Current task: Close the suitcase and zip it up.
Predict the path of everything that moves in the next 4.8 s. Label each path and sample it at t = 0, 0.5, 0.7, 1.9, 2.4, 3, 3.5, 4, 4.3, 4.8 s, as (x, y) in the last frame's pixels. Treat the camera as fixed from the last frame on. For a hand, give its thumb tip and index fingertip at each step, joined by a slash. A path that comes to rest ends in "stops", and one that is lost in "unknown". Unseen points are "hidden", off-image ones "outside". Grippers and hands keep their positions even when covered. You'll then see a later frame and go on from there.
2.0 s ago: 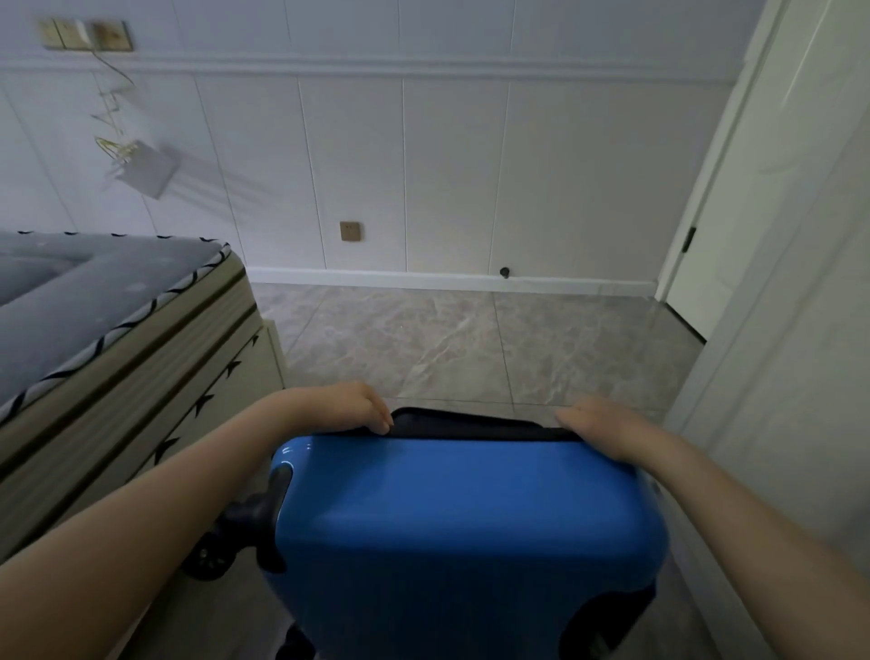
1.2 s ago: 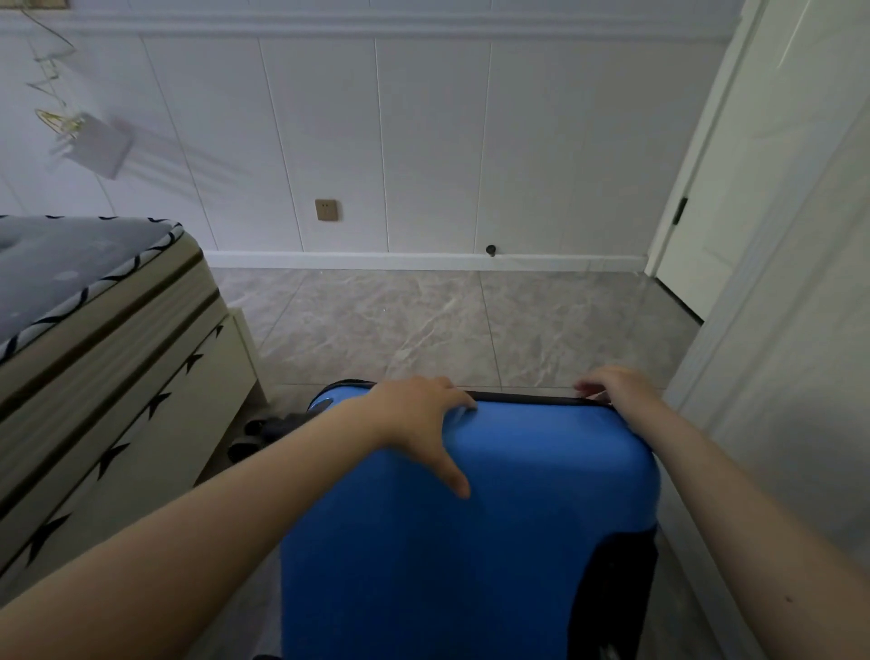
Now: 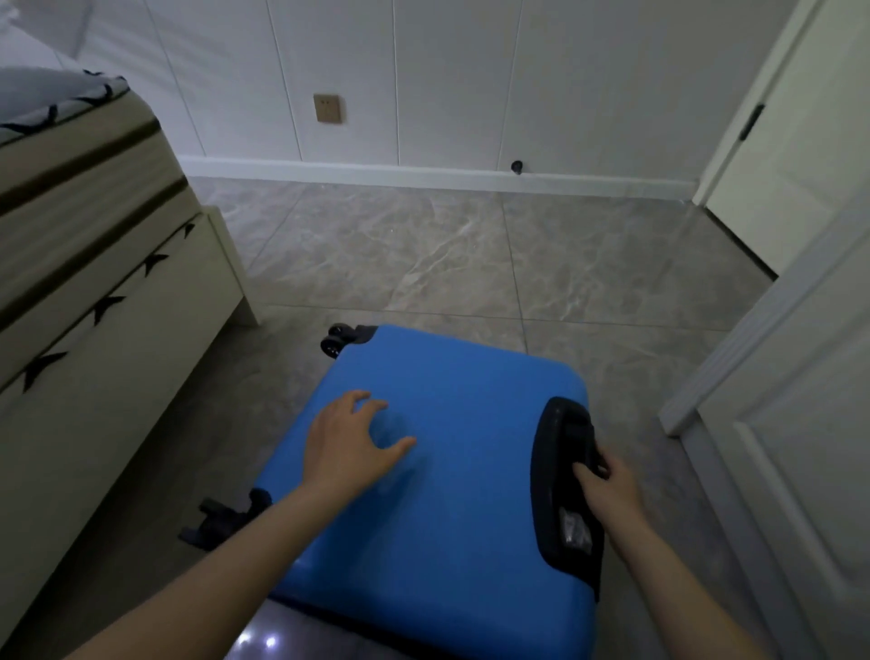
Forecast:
blue hard-shell suitcase: (435, 483) (451, 485) (456, 481) (449, 496) (451, 494) (454, 485) (457, 484) (442, 479) (428, 482) (431, 464)
left hand: (415, 433)/(385, 393) (442, 442)/(412, 390) (416, 410)/(411, 392) (445, 630)/(484, 537) (445, 634)/(485, 539) (444, 630)/(487, 535) (444, 648)/(495, 538) (417, 629)/(479, 552) (524, 582)/(498, 532) (559, 575)/(561, 487)
right hand: (574, 467)/(578, 449) (588, 475)/(592, 471) (593, 481)/(598, 480) outside (432, 657)/outside outside outside outside outside outside

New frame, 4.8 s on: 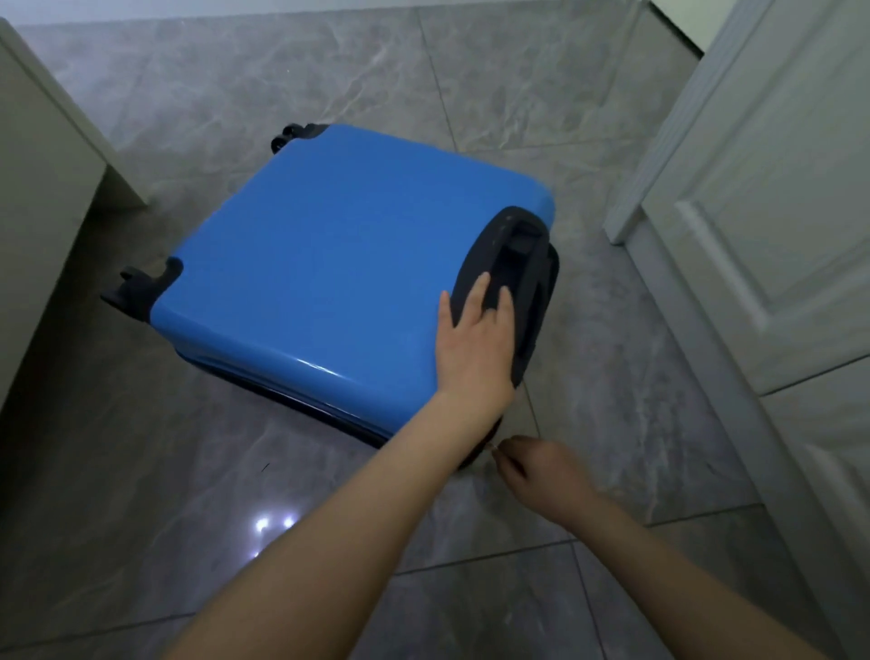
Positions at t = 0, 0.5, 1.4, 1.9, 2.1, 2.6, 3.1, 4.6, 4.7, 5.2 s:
blue hard-shell suitcase: (367, 286) (308, 271) (318, 265) (347, 273) (349, 267) (334, 275) (291, 273) (332, 293) (322, 292) (305, 287)
left hand: (513, 359)/(507, 274) (374, 394)/(389, 313) (428, 316)/(404, 300) (443, 339)/(419, 320) (449, 331)/(425, 312) (431, 350)/(409, 332) (327, 382)/(313, 362) (450, 361)/(409, 363) (437, 356)/(397, 357) (404, 363)/(367, 354)
right hand: (497, 451)/(514, 471) (361, 449)/(374, 457) (337, 452)/(341, 448) (347, 461)/(356, 466) (358, 451)/(367, 453) (476, 368)/(484, 387) (386, 416)/(397, 429) (510, 382)/(524, 409) (497, 386)/(513, 415) (478, 385)/(492, 411)

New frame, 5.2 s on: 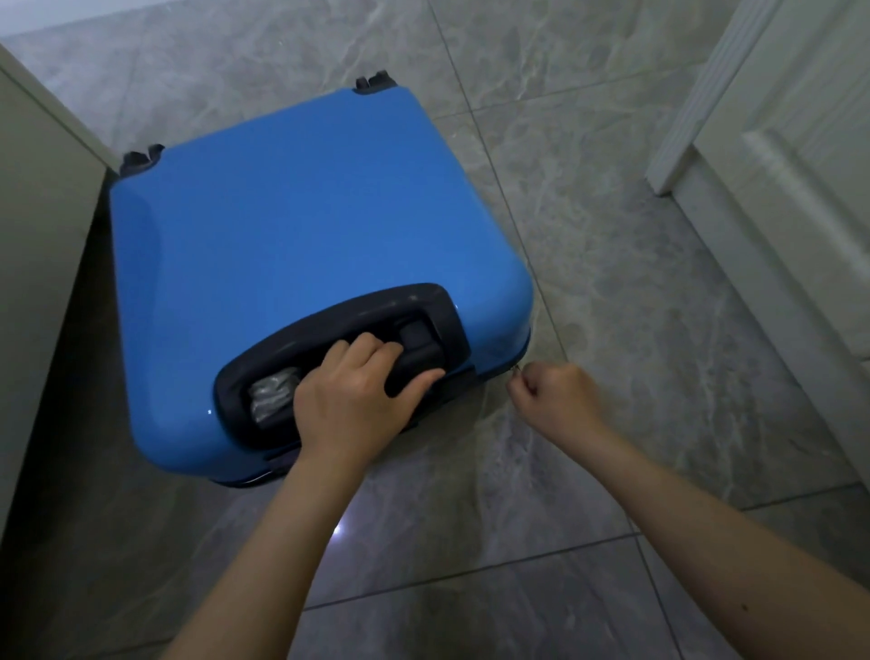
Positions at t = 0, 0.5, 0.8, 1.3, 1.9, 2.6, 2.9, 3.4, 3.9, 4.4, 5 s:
blue hard-shell suitcase: (315, 279) (320, 284) (282, 271) (293, 264) (294, 260) (297, 257) (306, 263) (309, 257) (309, 257) (310, 253) (262, 275)
left hand: (433, 357)/(391, 350) (442, 362)/(402, 355) (308, 357)/(290, 381) (475, 379)/(414, 275) (430, 345)/(404, 250) (357, 400)/(353, 309) (351, 399)/(315, 309) (358, 397)/(337, 282) (357, 393)/(336, 281) (359, 374)/(336, 253) (315, 368)/(279, 270)
right hand: (518, 372)/(536, 400) (523, 367)/(544, 399) (451, 457)/(475, 475) (364, 476)/(374, 473) (416, 462)/(438, 483) (409, 397)/(433, 410) (364, 425)/(376, 422) (396, 424)/(417, 431) (375, 409)/(384, 408) (424, 368)/(441, 386) (374, 453)/(386, 451)

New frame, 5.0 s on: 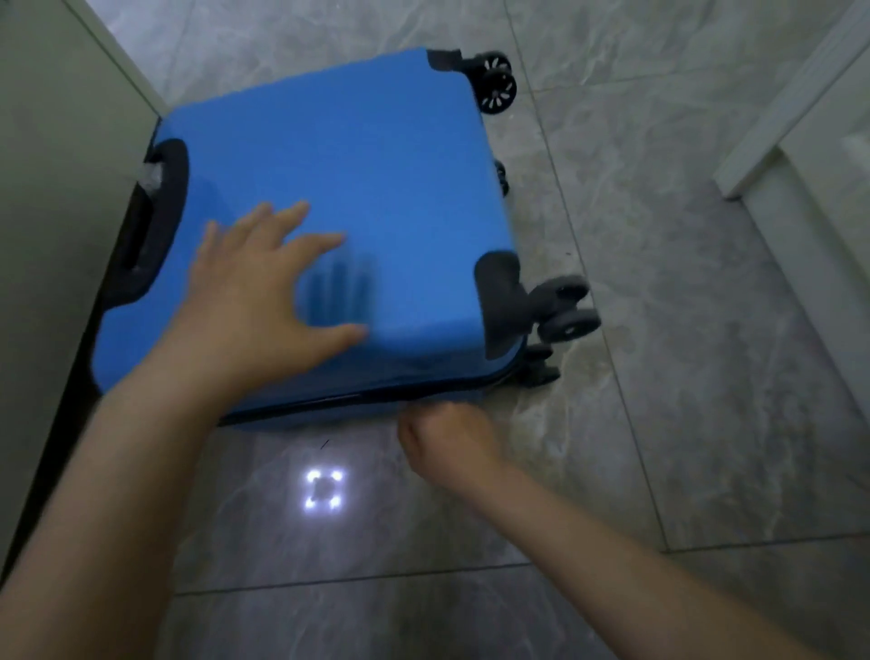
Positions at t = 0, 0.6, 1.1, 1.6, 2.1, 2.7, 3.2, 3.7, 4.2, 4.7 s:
blue hard-shell suitcase: (319, 238) (303, 258) (308, 258) (316, 257) (313, 258) (395, 223) (392, 221) (388, 229) (373, 261) (327, 254)
left hand: (371, 341)/(341, 233) (489, 315)/(446, 219) (492, 429)/(502, 287) (462, 420)/(481, 260) (459, 427)/(485, 286) (340, 381)/(357, 255) (514, 301)/(469, 174) (513, 332)/(466, 173) (470, 348)/(422, 238) (418, 208)/(379, 187)
right hand: (409, 435)/(422, 434) (475, 433)/(492, 450) (485, 435)/(499, 451) (543, 395)/(565, 419) (563, 338)/(571, 338) (469, 419)/(482, 438) (454, 426)/(474, 437) (515, 374)/(537, 382) (575, 332)/(583, 355) (476, 412)/(491, 435)

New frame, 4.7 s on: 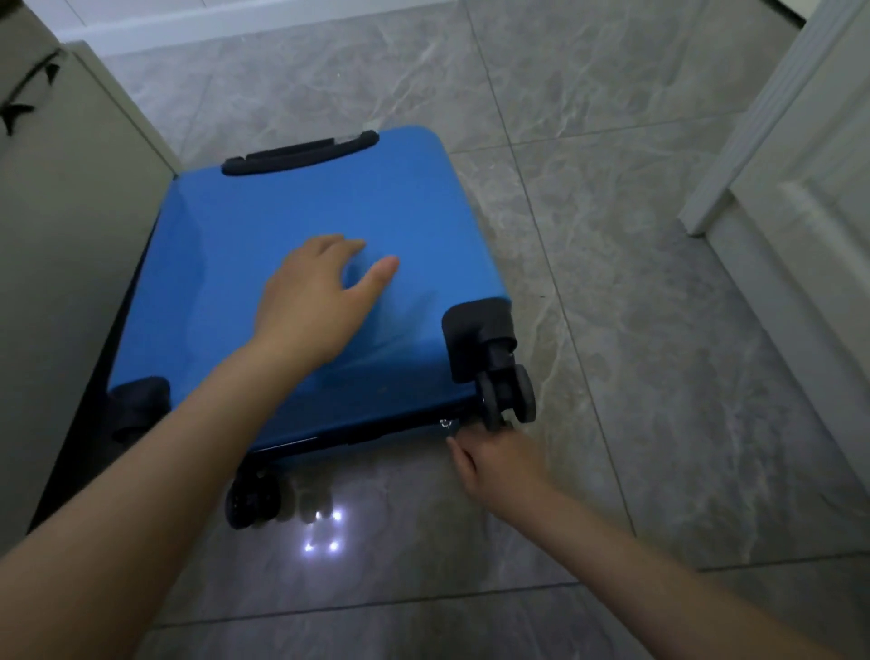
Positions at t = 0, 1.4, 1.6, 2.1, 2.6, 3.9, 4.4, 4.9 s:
blue hard-shell suitcase: (313, 293) (332, 305) (335, 304) (398, 258) (435, 247) (419, 251) (399, 259) (373, 272)
left hand: (389, 253)/(359, 235) (532, 268)/(430, 214) (532, 268)/(432, 212) (550, 299)/(504, 213) (535, 328)/(524, 230) (505, 343)/(509, 219) (403, 397)/(446, 280) (251, 403)/(315, 327)
right hand: (452, 436)/(467, 459) (563, 400)/(581, 429) (559, 413)/(581, 439) (504, 454)/(515, 468) (480, 442)/(498, 459) (516, 398)/(535, 421) (555, 409)/(574, 435) (621, 372)/(602, 398)

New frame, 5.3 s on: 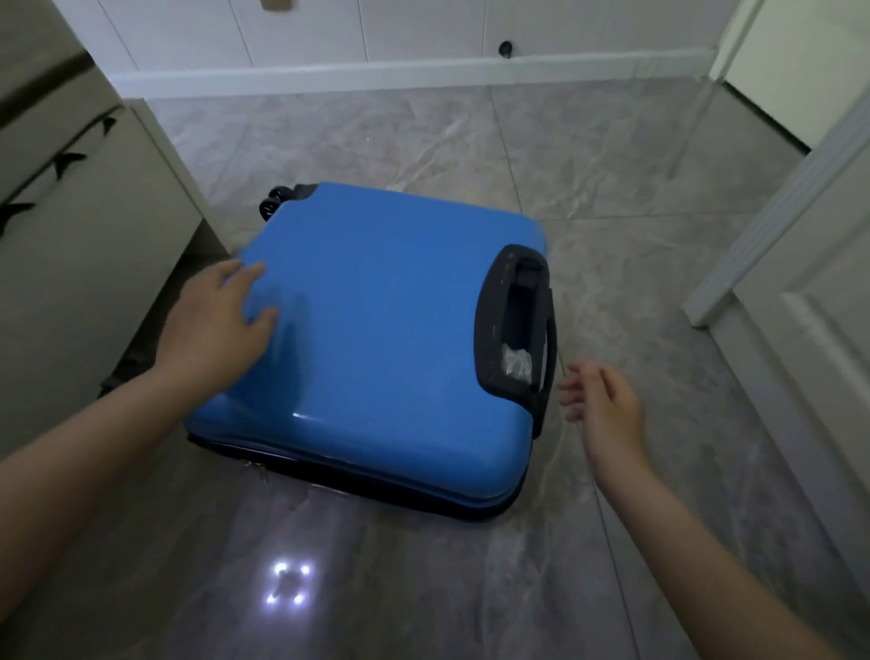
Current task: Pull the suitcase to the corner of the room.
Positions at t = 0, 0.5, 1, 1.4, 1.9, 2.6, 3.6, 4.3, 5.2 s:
blue hard-shell suitcase: (374, 340) (371, 339) (460, 242) (442, 147) (438, 159) (450, 164) hidden hidden hidden
left hand: (274, 306)/(258, 270) (299, 322)/(222, 287) (319, 292)/(314, 329) (193, 207)/(202, 204) (340, 60)/(335, 33) outside unknown
right hand: (583, 364)/(562, 371) (531, 337)/(539, 359) (555, 48)/(578, 34) (384, 225)/(371, 217) (499, 130)/(474, 100) (495, 81)/(479, 109) unknown

